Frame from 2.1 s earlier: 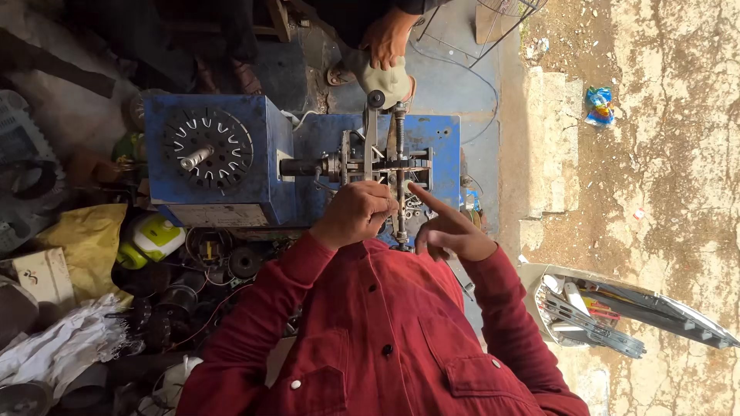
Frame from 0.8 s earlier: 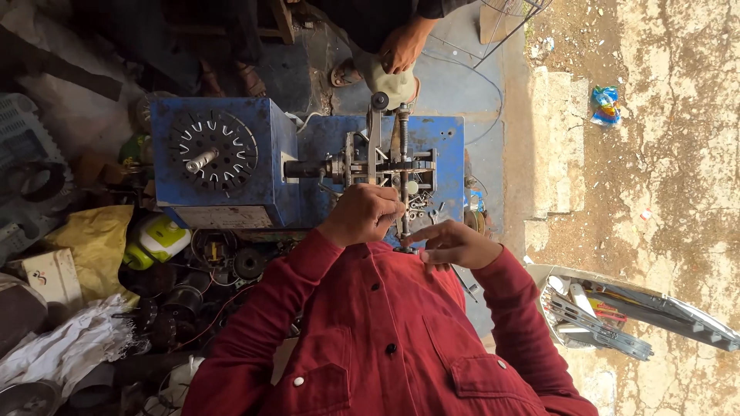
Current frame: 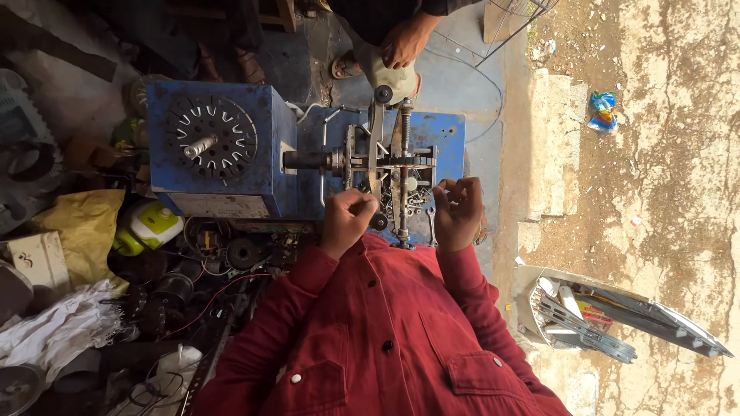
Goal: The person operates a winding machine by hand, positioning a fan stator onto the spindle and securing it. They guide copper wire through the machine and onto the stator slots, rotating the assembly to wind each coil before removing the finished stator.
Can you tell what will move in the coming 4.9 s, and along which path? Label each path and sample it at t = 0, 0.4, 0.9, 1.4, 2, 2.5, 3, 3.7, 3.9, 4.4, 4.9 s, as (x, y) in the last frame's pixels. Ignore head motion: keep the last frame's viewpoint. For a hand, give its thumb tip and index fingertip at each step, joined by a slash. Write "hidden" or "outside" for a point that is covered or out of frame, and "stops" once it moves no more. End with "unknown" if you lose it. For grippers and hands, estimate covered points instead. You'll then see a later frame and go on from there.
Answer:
slotted round fan stator: (406, 162) (406, 162) (406, 162) (406, 162) (392, 118) (400, 127) (387, 148) (392, 147) (393, 146) (392, 168) (410, 220)
bent steel wire-guide arm: (324, 159) (324, 159) (324, 159) (324, 159) (324, 159) (312, 199) (316, 184) (322, 179) (325, 177) (297, 236) (297, 236)
spring-loaded clamp rod with knob: (405, 173) (405, 173) (398, 171) (399, 167) (388, 147) (392, 168) hidden hidden hidden (416, 249) (416, 249)
left hand: (374, 201)/(373, 207) (368, 208)/(367, 204) (367, 209)/(367, 207) (228, 228)/(227, 226) (339, 147)/(333, 145) (345, 191)/(325, 173) (338, 192)/(333, 177) (331, 191)/(332, 176) (332, 191)/(334, 177) (318, 226)/(312, 219) (283, 276)/(299, 278)
right hand: (433, 189)/(449, 191) (386, 207)/(382, 191) (384, 199)/(387, 198) (386, 189)/(390, 191) (381, 137)/(381, 136) (389, 142)/(394, 142) (380, 171)/(386, 171) unknown

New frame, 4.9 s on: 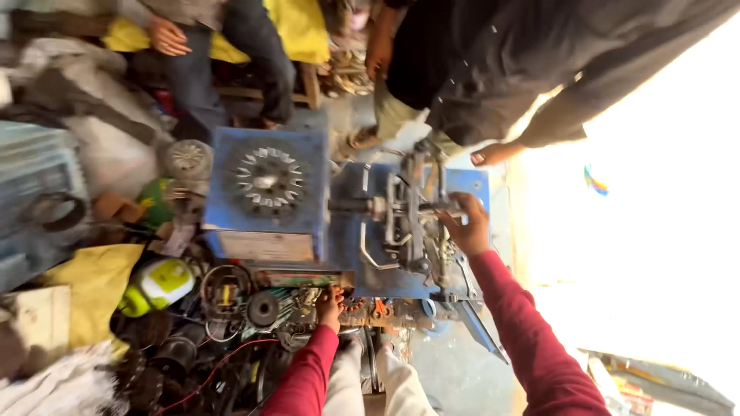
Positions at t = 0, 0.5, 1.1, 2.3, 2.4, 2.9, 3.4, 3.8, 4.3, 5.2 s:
slotted round fan stator: (443, 207) (447, 222) (445, 200) (448, 203) (449, 198) (441, 219) (436, 210) (438, 208) (436, 210) (438, 217)
left hand: (330, 273)/(340, 277) (334, 261)/(341, 268) (214, 246)/(219, 242) (209, 189)/(210, 188) (211, 189)/(213, 187) (217, 198)/(220, 193) (221, 180)/(226, 179) (218, 179)/(225, 181) (219, 184)/(228, 188) (212, 187)/(215, 188)
right hand: (437, 210)/(450, 194) (448, 225)/(462, 208) (443, 207)/(460, 197) (446, 207)/(463, 198) (446, 207)/(464, 198) (440, 222)/(453, 197) (438, 216)/(453, 210) (437, 214)/(448, 194) stops

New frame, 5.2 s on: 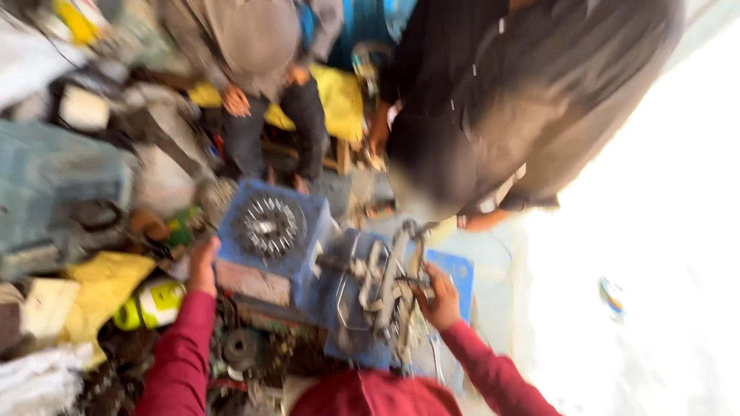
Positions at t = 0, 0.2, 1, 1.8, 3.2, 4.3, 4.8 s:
slotted round fan stator: (414, 283) (417, 273) (417, 264) stops

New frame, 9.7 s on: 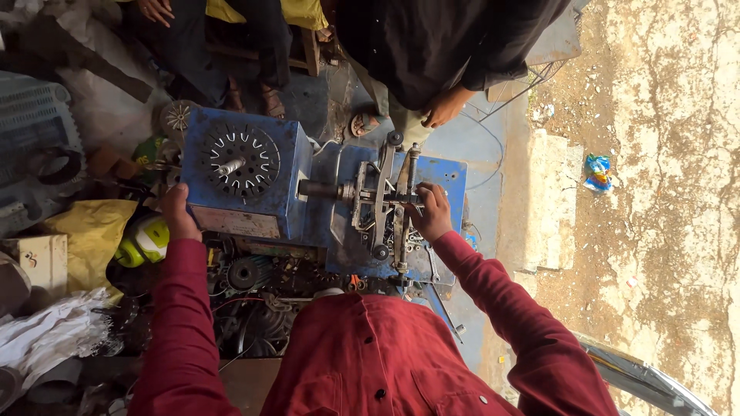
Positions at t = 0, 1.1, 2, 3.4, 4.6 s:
left hand: (181, 188)/(181, 182) (179, 193)/(181, 189) (169, 199)/(176, 197) (450, 185)/(444, 176) (408, 157)/(404, 154)
right hand: (405, 204)/(418, 190) (404, 205)/(417, 192) (425, 213)/(446, 191) (413, 192)/(429, 181) (411, 214)/(417, 210)

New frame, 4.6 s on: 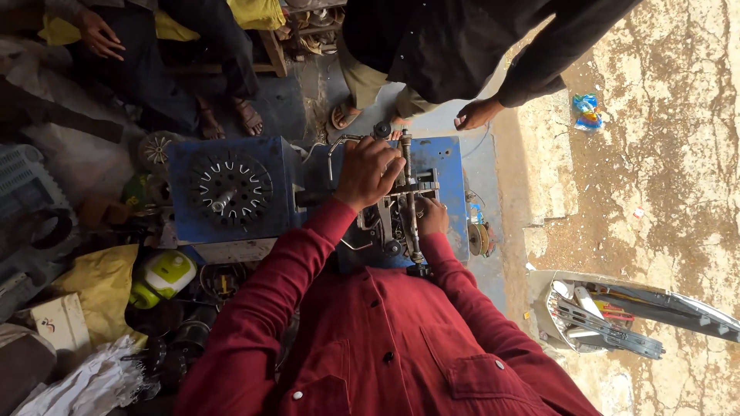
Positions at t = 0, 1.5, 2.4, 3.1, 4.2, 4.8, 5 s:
left hand: (404, 164)/(398, 160) (442, 181)/(440, 163) (372, 210)/(368, 209) (404, 214)/(399, 204) (413, 201)/(409, 202) stops
right hand: (413, 208)/(418, 202) (409, 185)/(423, 175) (411, 200)/(430, 176) (444, 183)/(433, 179) (431, 184)/(415, 174) (418, 199)/(414, 177) (418, 196)/(416, 177)

